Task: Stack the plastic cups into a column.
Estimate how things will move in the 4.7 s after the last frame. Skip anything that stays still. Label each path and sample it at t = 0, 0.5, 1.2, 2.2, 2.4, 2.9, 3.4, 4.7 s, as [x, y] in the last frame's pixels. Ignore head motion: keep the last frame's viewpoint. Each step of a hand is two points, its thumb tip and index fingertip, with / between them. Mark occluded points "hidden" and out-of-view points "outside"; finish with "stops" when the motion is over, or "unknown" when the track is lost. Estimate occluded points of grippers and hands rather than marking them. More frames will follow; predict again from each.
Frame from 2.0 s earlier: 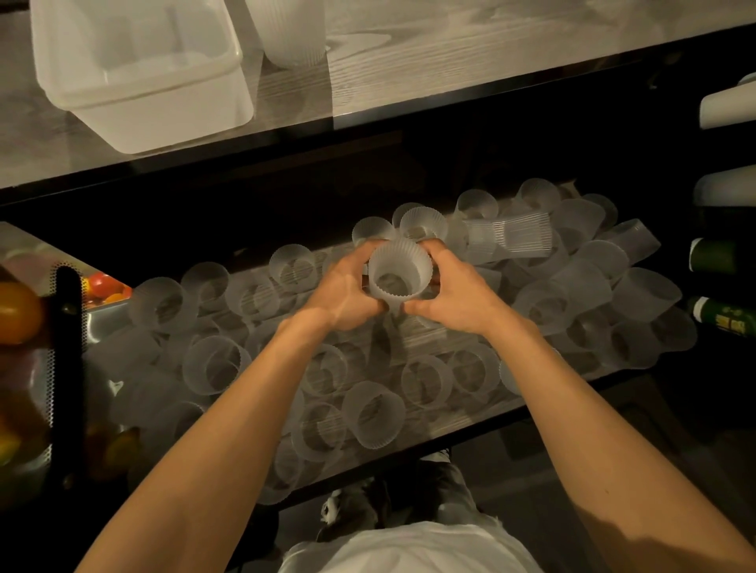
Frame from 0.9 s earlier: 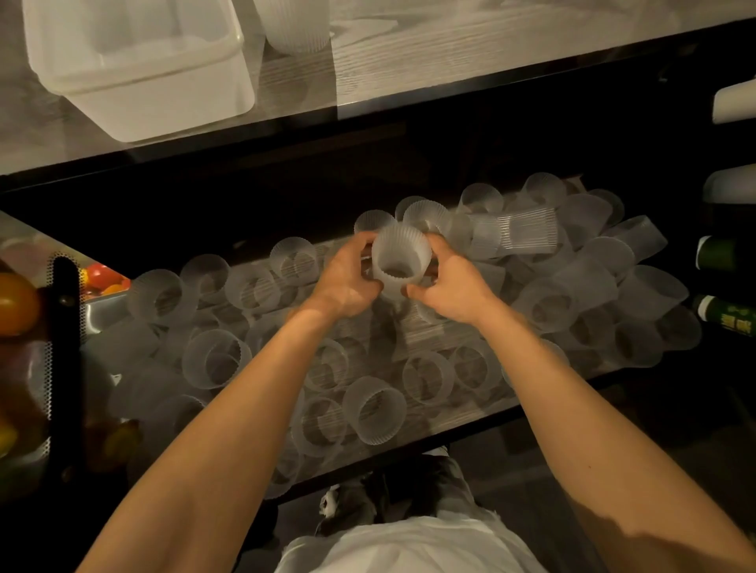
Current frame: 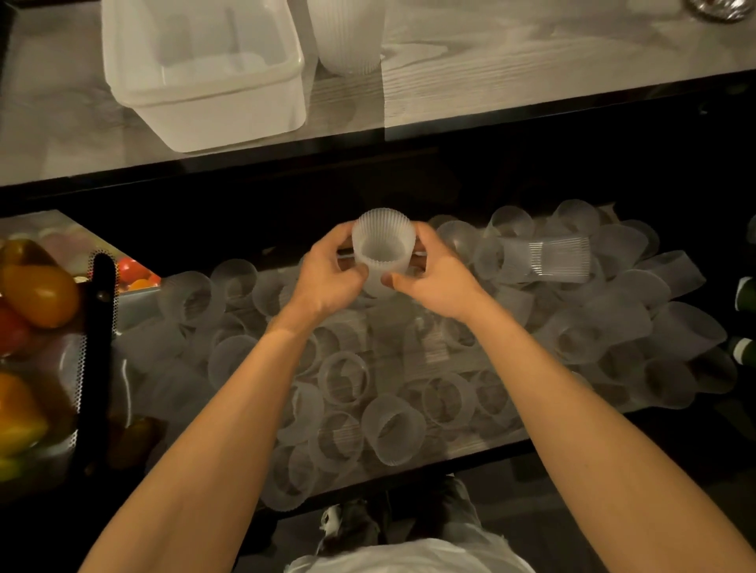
stack of ribbed translucent plastic cups: [383, 246] [370, 248] [345, 226] [311, 245] [317, 258] [275, 249] [271, 278] [196, 337]
left hand: [369, 264]/[370, 224] [357, 267]/[355, 223] [331, 249]/[328, 212] [298, 264]/[296, 231] [303, 281]/[304, 243] [261, 265]/[256, 231] [264, 302]/[256, 269] [176, 364]/[165, 313]
right hand: [382, 276]/[396, 230] [371, 278]/[389, 232] [349, 260]/[364, 209] [317, 277]/[325, 234] [323, 287]/[329, 245] [281, 273]/[286, 230] [281, 305]/[281, 263] [211, 363]/[207, 299]

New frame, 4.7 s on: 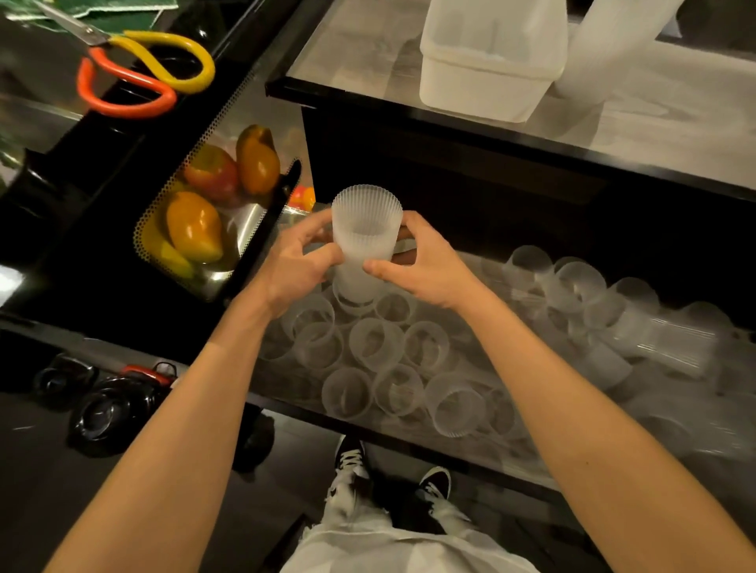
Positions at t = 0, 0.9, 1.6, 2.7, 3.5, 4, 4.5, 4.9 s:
stack of ribbed translucent plastic cups: [365, 240] [393, 239] [406, 278] [338, 169] [355, 173] [380, 188] [381, 198] [398, 220]
left hand: [346, 250]/[357, 211] [372, 255]/[376, 215] [388, 287]/[392, 258] [316, 185]/[324, 160] [331, 187]/[336, 167] [356, 200]/[362, 184] [359, 209]/[365, 195] [381, 230]/[387, 218]
right hand: [366, 263]/[381, 219] [395, 266]/[412, 221] [404, 304]/[422, 263] [335, 197]/[359, 146] [346, 193]/[372, 155] [370, 206]/[397, 175] [371, 216]/[398, 184] [390, 236]/[415, 205]

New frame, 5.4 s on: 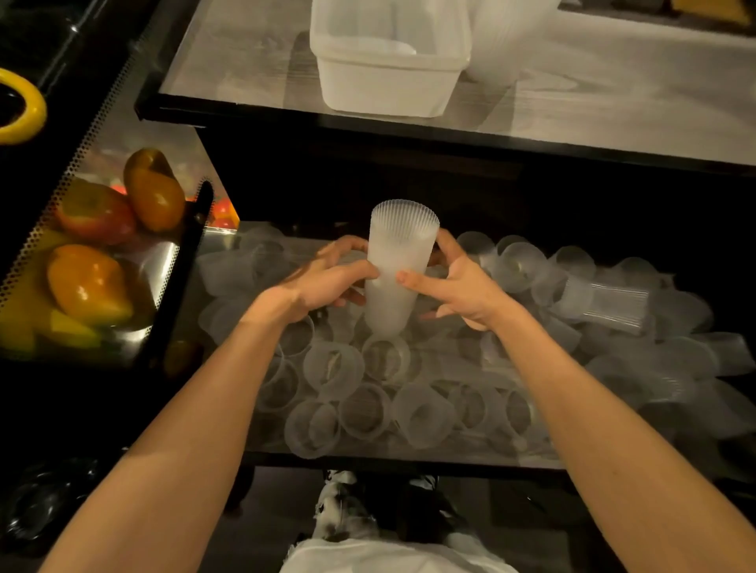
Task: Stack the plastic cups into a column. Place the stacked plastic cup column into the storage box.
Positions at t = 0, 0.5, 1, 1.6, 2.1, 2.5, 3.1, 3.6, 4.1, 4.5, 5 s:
stack of ribbed translucent plastic cups: [397, 266] [400, 303] [408, 301] [396, 303] [405, 296] [431, 264] [597, 9] outside outside outside outside
left hand: [381, 269]/[379, 252] [382, 305]/[382, 290] [397, 309]/[388, 281] [387, 325]/[390, 295] [396, 321]/[391, 276] [420, 272]/[416, 225] [543, 84]/outside outside outside outside outside
right hand: [398, 276]/[413, 234] [398, 312]/[414, 265] [406, 307]/[425, 259] [394, 324]/[411, 274] [397, 325]/[415, 275] [427, 277]/[445, 231] [598, 13]/outside outside outside outside outside

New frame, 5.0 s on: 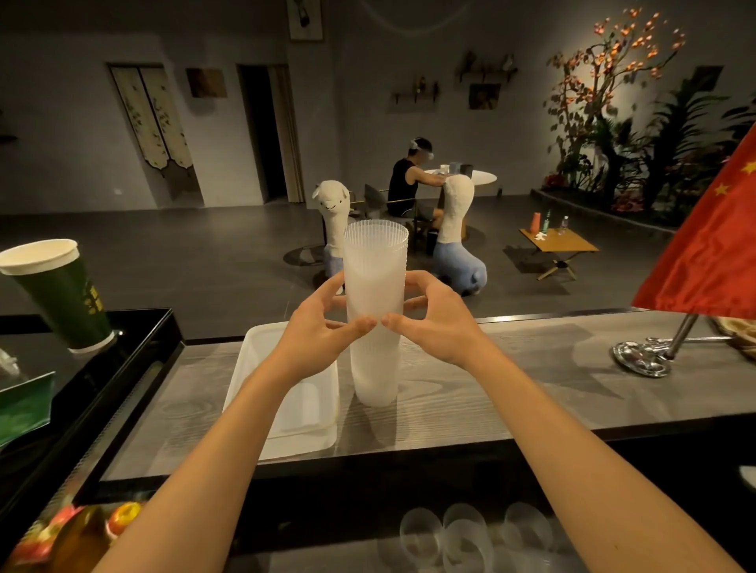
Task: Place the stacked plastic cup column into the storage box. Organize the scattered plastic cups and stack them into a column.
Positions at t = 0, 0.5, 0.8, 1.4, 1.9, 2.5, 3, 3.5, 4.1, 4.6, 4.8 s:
stack of ribbed translucent plastic cups: [374, 293] [372, 308] [345, 249] [263, 269] [260, 291] [263, 317] stops
short stack of ribbed translucent plastic cups: [376, 376] [373, 379] [351, 329] [274, 341] [274, 363] [279, 358] stops
left hand: [376, 314]/[361, 268] [375, 323]/[355, 283] [346, 275]/[320, 236] [259, 302]/[241, 250] [253, 322]/[246, 280] [235, 368]/[209, 334] [165, 559]/[169, 556] outside outside outside outside
right hand: [380, 315]/[394, 278] [374, 342]/[386, 304] [350, 294]/[367, 250] [267, 303]/[284, 267] [263, 317]/[279, 286] [264, 348]/[265, 347] outside outside outside outside outside

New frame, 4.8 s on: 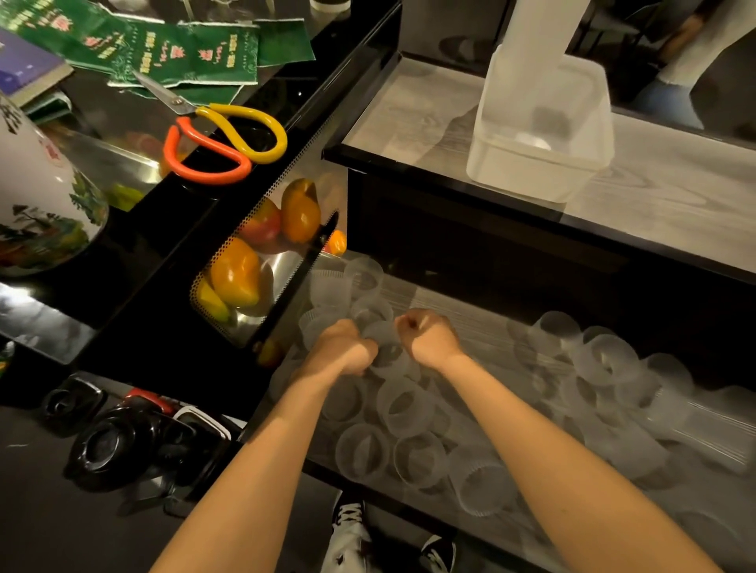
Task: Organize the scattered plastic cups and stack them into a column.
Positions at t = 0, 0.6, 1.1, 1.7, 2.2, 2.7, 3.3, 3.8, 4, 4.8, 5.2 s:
translucent plastic cup: [387, 348] [379, 307] [396, 328] [372, 255] [376, 286] stops
translucent plastic cup: [371, 314] [371, 314] [396, 334] [372, 261] [376, 291] stops
translucent plastic cup: [330, 288] [330, 288] [330, 288] hidden hidden hidden [375, 275] [384, 291] [377, 285] stops
translucent plastic cup: hidden hidden hidden hidden hidden hidden hidden hidden hidden [324, 341] [317, 322]
left hand: [374, 341]/[369, 349] [368, 315]/[361, 311] [394, 332]/[390, 319] [353, 267]/[358, 248] [357, 289]/[365, 278] [345, 257]/[352, 250] [373, 285]/[383, 277] [383, 294]/[390, 285] [366, 276]/[375, 270] [314, 323]/[308, 328] [304, 331]/[297, 324]
right hand: [399, 320]/[395, 332] [397, 307]/[390, 298] [413, 328]/[410, 319] [393, 268]/[393, 252] [390, 297]/[392, 281] [403, 293]/[402, 281] [408, 291]/[402, 280] [409, 299]/[408, 283] [397, 294]/[394, 287] [335, 324]/[336, 327] [314, 325]/[325, 311]

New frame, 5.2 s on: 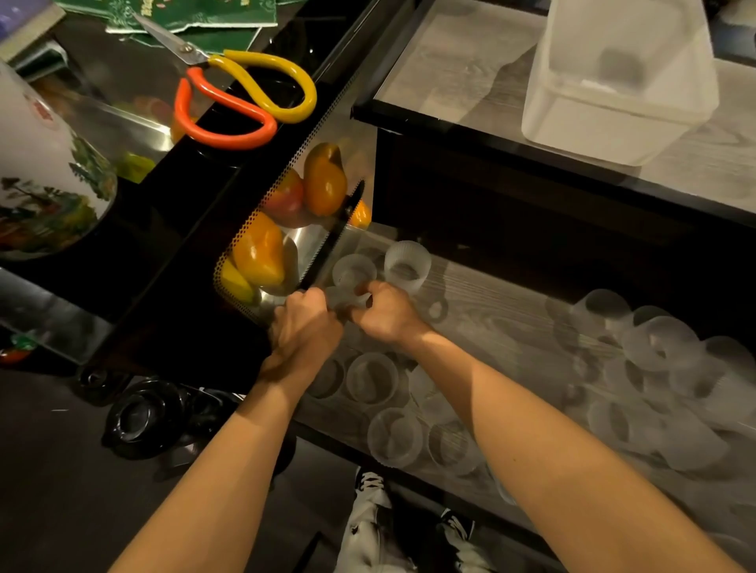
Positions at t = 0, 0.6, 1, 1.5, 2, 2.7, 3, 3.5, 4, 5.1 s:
translucent plastic cup: [345, 302] [351, 317] [359, 265] [362, 284] [367, 293] [380, 358] stops
left hand: [332, 312]/[324, 304] [344, 322]/[330, 317] [342, 269]/[336, 265] [346, 293]/[340, 268] [348, 294]/[349, 270] [353, 353]/[357, 344] [362, 365]/[345, 333] [357, 387]/[324, 340] [371, 334]/[322, 295] [364, 366]/[351, 366]
right hand: [342, 306]/[353, 290] [365, 324]/[363, 312] [384, 265]/[379, 255] [379, 290]/[378, 283] [387, 292]/[384, 298] [399, 344]/[399, 352] [409, 342]/[403, 352] [411, 337]/[403, 338] [429, 338]/[427, 341] [448, 372]/[445, 349]

